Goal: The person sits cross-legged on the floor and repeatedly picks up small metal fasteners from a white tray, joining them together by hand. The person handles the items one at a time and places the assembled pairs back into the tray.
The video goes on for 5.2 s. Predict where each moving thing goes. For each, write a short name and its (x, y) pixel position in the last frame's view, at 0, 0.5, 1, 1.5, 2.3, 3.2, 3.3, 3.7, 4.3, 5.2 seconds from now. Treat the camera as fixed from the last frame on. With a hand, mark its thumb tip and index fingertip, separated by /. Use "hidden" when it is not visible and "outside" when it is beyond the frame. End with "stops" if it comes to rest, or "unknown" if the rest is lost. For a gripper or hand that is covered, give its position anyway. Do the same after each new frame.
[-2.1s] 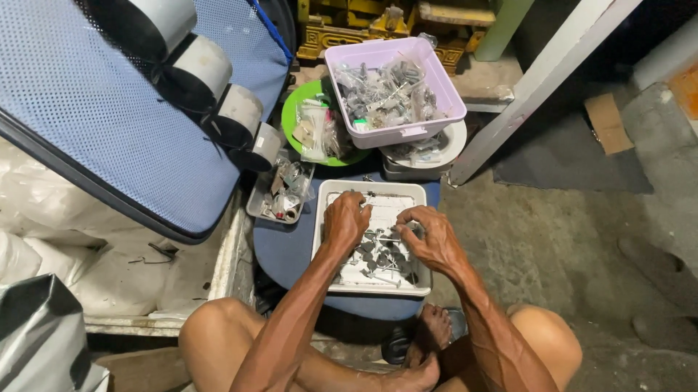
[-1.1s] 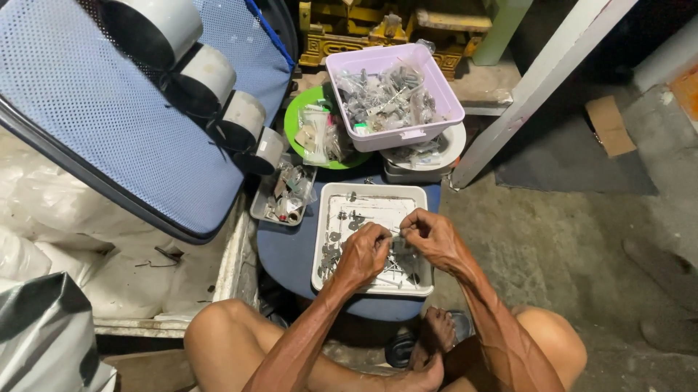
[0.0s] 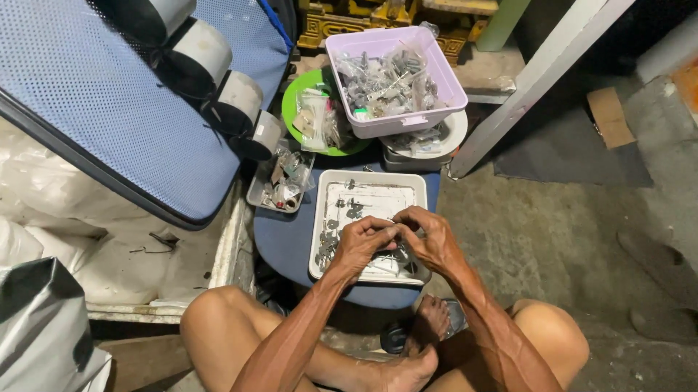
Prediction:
silver metal nail: hidden hidden (398, 221) (393, 212) (396, 220) (367, 224) hidden hidden hidden hidden
silver metal nail: hidden hidden hidden hidden hidden hidden (392, 219) (394, 219) (390, 226) (382, 233)
left hand: (395, 230)/(395, 224) (383, 231)/(382, 227) (358, 192)/(359, 191) (386, 210)/(382, 208) (389, 219)/(386, 217) (376, 223)/(378, 219) (386, 225)/(385, 216) (387, 214)/(384, 213) (390, 225)/(382, 228) (374, 232)/(370, 233)
right hand: (397, 225)/(393, 221) (420, 203)/(421, 202) (397, 219)/(396, 218) (400, 207)/(401, 200) (404, 220)/(401, 210) (408, 222)/(409, 218) (398, 223)/(392, 218) (399, 221)/(398, 219) (396, 234)/(397, 237) (404, 231)/(401, 222)

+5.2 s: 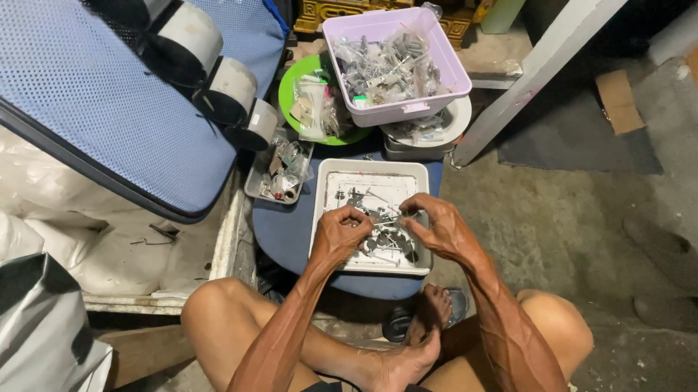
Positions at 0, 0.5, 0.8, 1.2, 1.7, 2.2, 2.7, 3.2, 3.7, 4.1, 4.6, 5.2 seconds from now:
silver metal nail: hidden hidden (389, 208) (389, 208) (390, 213) (371, 218) hidden hidden hidden hidden hidden hidden
silver metal nail: hidden hidden hidden hidden hidden hidden hidden (393, 209) (384, 215) (360, 197) hidden hidden
left hand: (372, 223)/(368, 224) (352, 198)/(354, 191) (372, 218)/(371, 207) (377, 217)/(374, 207) (387, 214)/(382, 209) (372, 216)/(370, 220) (339, 200)/(337, 203) (381, 225)/(383, 222) (384, 226)/(385, 216) (369, 206)/(363, 191) (369, 230)/(370, 217) (375, 215)/(373, 210)
right hand: (403, 221)/(400, 212) (398, 223)/(393, 211) (395, 210)/(389, 205) (397, 210)/(395, 209) (396, 214)/(393, 210) (397, 227)/(396, 221) (391, 223)/(392, 212) (400, 214)/(395, 202) (391, 220)/(388, 217) (406, 207)/(406, 199) (397, 229)/(396, 226) (400, 221)/(396, 210)

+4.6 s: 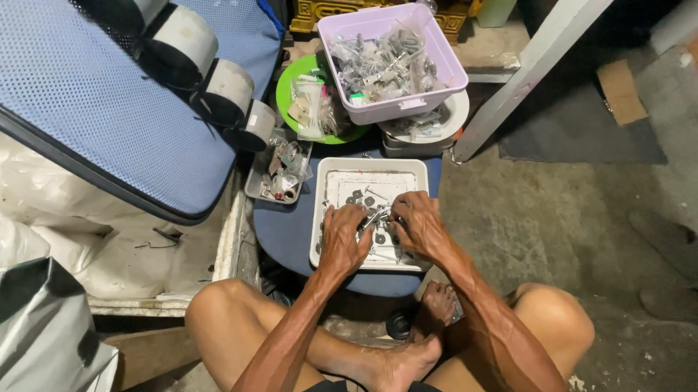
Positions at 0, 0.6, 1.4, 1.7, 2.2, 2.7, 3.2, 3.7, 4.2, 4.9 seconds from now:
left hand: (370, 228)/(370, 214) (375, 212)/(373, 207) (361, 238)/(348, 234) (386, 249)/(382, 246) (353, 217)/(355, 212) (366, 231)/(370, 226) (344, 244)/(334, 236) (341, 243)/(337, 242) (346, 228)/(344, 231) (364, 226)/(368, 219)
right hand: (398, 226)/(397, 223) (400, 218)/(397, 207) (394, 244)/(390, 241) (400, 230)/(398, 216) (407, 211)/(400, 199) (401, 231)/(398, 220) (406, 238)/(405, 219) (402, 208)/(395, 196) (385, 237)/(383, 228) (386, 215)/(391, 219)

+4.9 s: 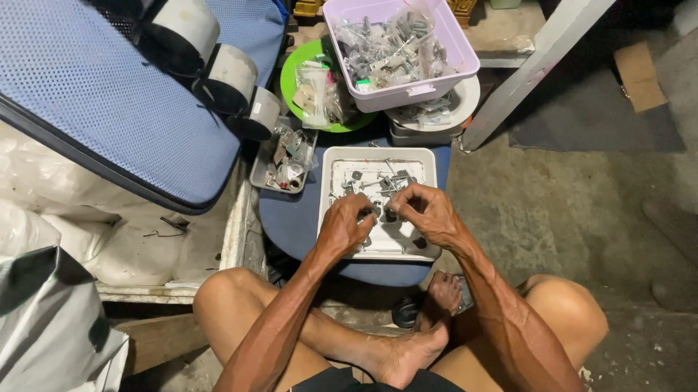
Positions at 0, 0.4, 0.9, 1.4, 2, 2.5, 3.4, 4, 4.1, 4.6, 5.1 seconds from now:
silver metal nail: hidden hidden hidden hidden hidden hidden (399, 202) (399, 208) (398, 208) (391, 202) (372, 202)
left hand: (370, 217)/(374, 209) (375, 215)/(377, 210) (377, 206)/(376, 207) (372, 199)/(375, 197) (386, 205)/(392, 203) (380, 213)/(381, 208) (382, 206)/(384, 200) (385, 211)/(390, 209) (385, 211)/(389, 208) (383, 209)/(388, 204) (373, 206)/(378, 201)
right hand: (393, 206)/(398, 210) (401, 201)/(396, 199) (402, 204)/(395, 193) (397, 213)/(386, 199) (394, 208)/(390, 197) (412, 192)/(405, 182) (402, 209)/(405, 208) (403, 215)/(404, 218) (402, 214)/(401, 218) (396, 213)/(392, 195) (402, 191)/(401, 161)

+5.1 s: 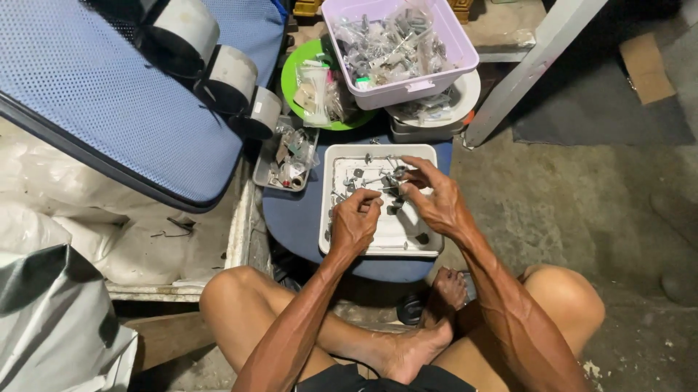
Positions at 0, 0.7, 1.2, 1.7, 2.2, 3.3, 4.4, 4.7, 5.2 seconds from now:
left hand: (375, 202)/(381, 197) (385, 214)/(384, 215) (372, 199)/(374, 194) (384, 201)/(388, 196) (383, 198)/(388, 192) (393, 210)/(391, 209) (391, 214)/(389, 213) (382, 194)/(384, 187) (383, 196)/(387, 190)
right hand: (404, 187)/(402, 157) (409, 206)/(404, 200) (410, 208)/(406, 203) (401, 206)/(405, 209) (396, 208)/(396, 188) (409, 204)/(407, 201) (402, 195)/(402, 191) (405, 180)/(404, 177) (398, 200)/(399, 201)

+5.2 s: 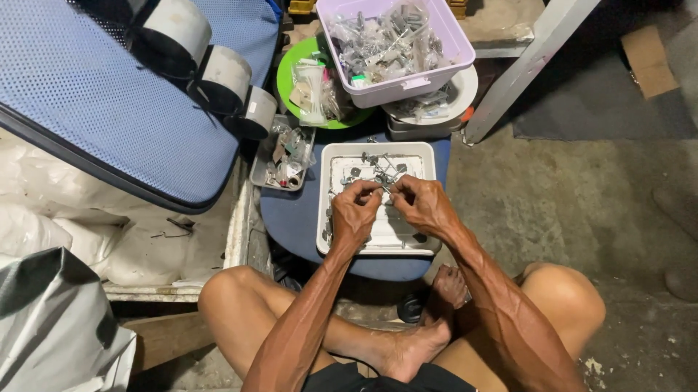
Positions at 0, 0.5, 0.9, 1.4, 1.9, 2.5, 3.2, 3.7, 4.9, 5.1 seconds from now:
silver metal nail: (389, 188) (390, 188) (365, 181) hidden hidden hidden hidden hidden hidden hidden
silver metal nail: hidden hidden hidden hidden (391, 191) (378, 201) (376, 201) (377, 198) hidden hidden
left hand: (379, 193)/(382, 187) (383, 194)/(387, 190) (353, 188)/(360, 181) (353, 202)/(358, 197) (358, 201)/(358, 200) (363, 193)/(362, 189) (364, 195)/(366, 191) (366, 200)/(369, 192) (363, 212)/(362, 211) (352, 209)/(354, 206)
right hand: (393, 197)/(394, 198) (396, 194)/(392, 183) (417, 181)/(404, 174) (401, 198)/(400, 193) (399, 191)/(388, 190) (388, 201)/(378, 196) (385, 204)/(375, 199) (389, 199)/(379, 193) (382, 202)/(364, 191) (379, 203)/(373, 195)

